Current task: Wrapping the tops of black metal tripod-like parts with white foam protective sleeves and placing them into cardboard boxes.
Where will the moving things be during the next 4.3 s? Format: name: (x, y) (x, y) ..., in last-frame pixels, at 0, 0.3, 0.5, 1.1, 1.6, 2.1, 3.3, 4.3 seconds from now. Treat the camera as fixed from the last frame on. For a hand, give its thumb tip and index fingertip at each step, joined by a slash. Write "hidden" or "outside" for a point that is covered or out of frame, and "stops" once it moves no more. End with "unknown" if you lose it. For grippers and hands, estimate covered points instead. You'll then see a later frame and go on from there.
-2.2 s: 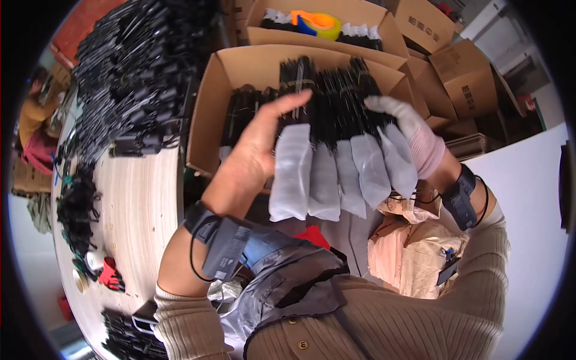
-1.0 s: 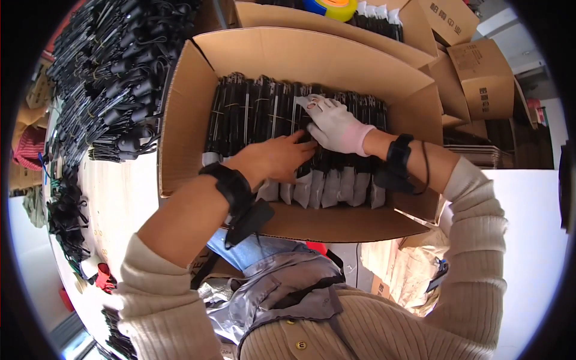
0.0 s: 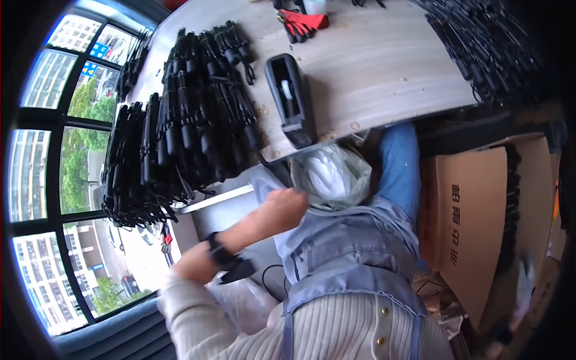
black folded umbrella frame: (241, 40) (241, 40) (241, 40) (228, 19) (398, 100) (366, 174) (370, 171) (342, 183)
white foam sleeve: hidden hidden hidden hidden hidden (318, 179) (334, 169) (307, 146)
left hand: (310, 213)/(304, 208) (356, 193)/(356, 191) (341, 188)/(343, 186) (335, 179)/(335, 181) (321, 172)/(317, 172) (323, 170)/(314, 171) (309, 180)/(310, 163) (311, 153)/(313, 144)

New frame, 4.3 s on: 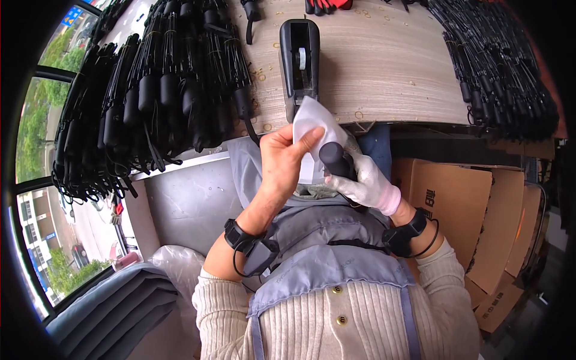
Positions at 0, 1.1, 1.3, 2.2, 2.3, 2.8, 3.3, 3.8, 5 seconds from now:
black folded umbrella frame: (340, 171) (355, 177) (360, 168) (362, 159) (367, 156) (362, 166) (358, 167) hidden (414, 63)
white foam sleeve: (315, 126) (345, 144) (323, 140) (317, 154) (316, 156) (327, 121) (339, 137) hidden (381, 44)
left hand: (320, 134)/(321, 124) (286, 92)/(284, 93) (319, 101)/(315, 106) (310, 149)/(308, 135) (316, 127)/(317, 125) (295, 131)/(302, 141) (348, 177)/(344, 163) (309, 171)/(306, 157) (277, 112)/(274, 106)
right hand: (328, 180)/(329, 161) (338, 169)/(334, 161) (329, 159)/(328, 159) (346, 169)/(343, 156) (343, 159)/(341, 145) (330, 149)/(323, 142) (342, 151)/(352, 131) (318, 38)/(311, 17) (377, 176)/(378, 133)

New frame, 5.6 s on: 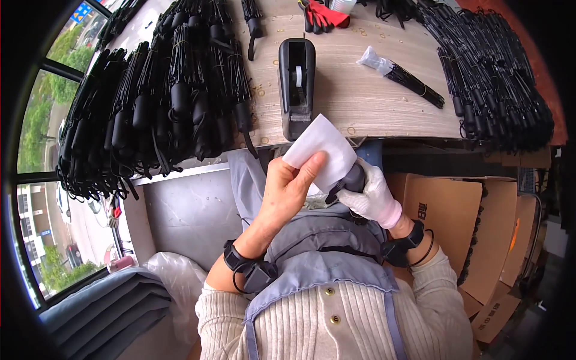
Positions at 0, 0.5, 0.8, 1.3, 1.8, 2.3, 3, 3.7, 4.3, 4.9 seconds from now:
black folded umbrella frame: (351, 182) (349, 181) (362, 195) (363, 188) (375, 188) (358, 194) (363, 171) (346, 172) (371, 171) (364, 175)
white foam sleeve: (321, 151) (341, 146) (362, 151) (359, 136) (381, 160) (359, 172) (334, 159) (291, 167) (307, 179) (326, 138)
left hand: (329, 159)/(325, 154) (349, 163)/(345, 157) (370, 199)/(369, 180) (354, 169)/(362, 158) (360, 190)/(371, 177) (365, 185)/(362, 164) (298, 110)/(294, 111) (288, 162)/(291, 160) (306, 156)/(311, 164) (329, 157)/(326, 164)
right hand: (338, 192)/(336, 170) (337, 189)/(343, 159) (388, 179)/(361, 132) (357, 182)/(351, 160) (397, 175)/(373, 126) (349, 195)/(343, 173) (341, 170)/(342, 158) (317, 195)/(322, 191) (335, 175)/(325, 163) (337, 160)/(334, 145)

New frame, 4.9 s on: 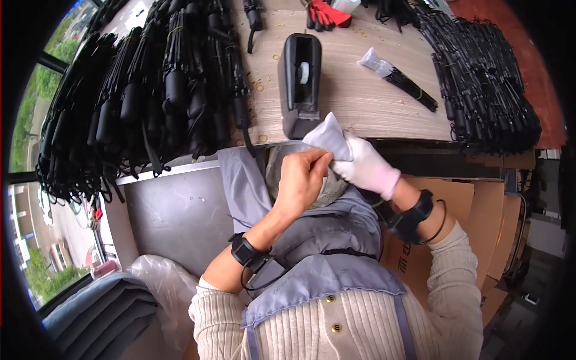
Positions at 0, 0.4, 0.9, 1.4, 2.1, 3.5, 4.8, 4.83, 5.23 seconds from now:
black folded umbrella frame: (362, 175) (387, 93) (397, 80) (400, 82) (404, 85) stops
black folded umbrella frame: (253, 12) (253, 12) (253, 12) outside (370, 179) (347, 184) (352, 191) (351, 193) (367, 189)
white foam sleeve: (328, 138) (361, 69) (374, 47) stops
white foam sleeve: hidden hidden hidden hidden (292, 154) (337, 139) (334, 155) (334, 157) (293, 136)
left hand: (332, 157)/(326, 164) (343, 207)/(341, 204) (304, 182)/(302, 182) (317, 180)/(308, 181) (287, 155)/(290, 151) (322, 152)/(323, 142) (336, 164)/(329, 147) (334, 160)/(327, 146) (289, 109)/(292, 112)
right hand: (338, 160)/(333, 144) (365, 92)/(376, 64) (381, 52)/(390, 35) outside (397, 155)/(391, 116) (345, 200)/(332, 196) (343, 189)/(337, 139) (341, 190)/(336, 141) (358, 187)/(357, 161)

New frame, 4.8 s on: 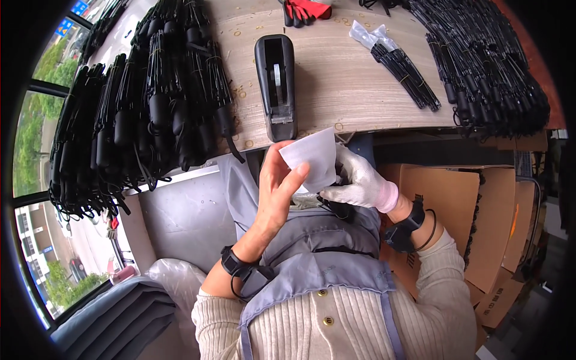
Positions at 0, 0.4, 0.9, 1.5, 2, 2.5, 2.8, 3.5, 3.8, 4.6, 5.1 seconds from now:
black folded umbrella frame: (335, 193) (353, 188) (343, 196) (344, 186) (350, 177) (340, 187) (350, 175) (354, 179) (361, 170) (357, 21) (392, 66)
black folded umbrella frame: hidden hidden hidden hidden hidden hidden hidden (160, 85) (160, 85) (148, 77) (297, 163)
white foam sleeve: (311, 159) (268, 142) (333, 158) (337, 158) (331, 149) (292, 190) (300, 179) (318, 135) (322, 134) outside (371, 30)
left hand: (309, 163)/(304, 148) (258, 118)/(265, 119) (341, 180)/(341, 169) (297, 145)/(294, 133) (284, 115)/(272, 110) (289, 195)/(286, 186) (283, 180)/(282, 160) (281, 142)/(290, 153) (323, 156)/(323, 151) (152, 107)/(147, 114) (239, 180)/(254, 166)
right hand: (323, 191)/(316, 141) (344, 186)/(341, 160) (335, 191)/(331, 156) (330, 183)/(321, 165) (317, 167)/(319, 149) (309, 202)/(309, 199) (308, 193)/(309, 183) (317, 164)/(309, 151) (330, 149)/(329, 129) (322, 19)/outside (308, 178)/(254, 121)

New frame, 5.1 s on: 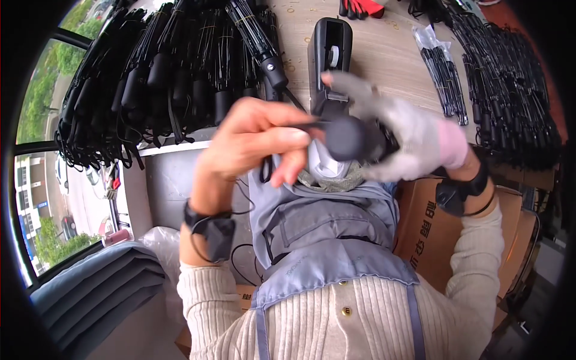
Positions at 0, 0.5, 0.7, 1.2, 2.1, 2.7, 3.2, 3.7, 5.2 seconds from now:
black folded umbrella frame: (360, 139) (400, 173) (383, 174) (372, 169) (371, 178) (383, 182) (387, 181) (376, 170) (400, 150)
white foam sleeve: hidden hidden (330, 159) (334, 114) (326, 114) (383, 144) (391, 147) (330, 155) (379, 107)
left hand: (309, 140)/(322, 131) (323, 156)/(321, 151) (319, 165)/(322, 162) (329, 144)/(335, 141) (331, 112)/(329, 109) (376, 173)/(381, 147) (322, 105)/(319, 101) (342, 185)/(339, 179) (390, 145)/(387, 135)
right hand: (365, 157)/(330, 87) (393, 146)/(398, 146) (369, 159)/(374, 154) (360, 147)/(360, 144) (357, 182)/(357, 166) (371, 183)/(384, 142) (376, 163)/(372, 145) (346, 181)/(343, 178) (387, 131)/(394, 107)

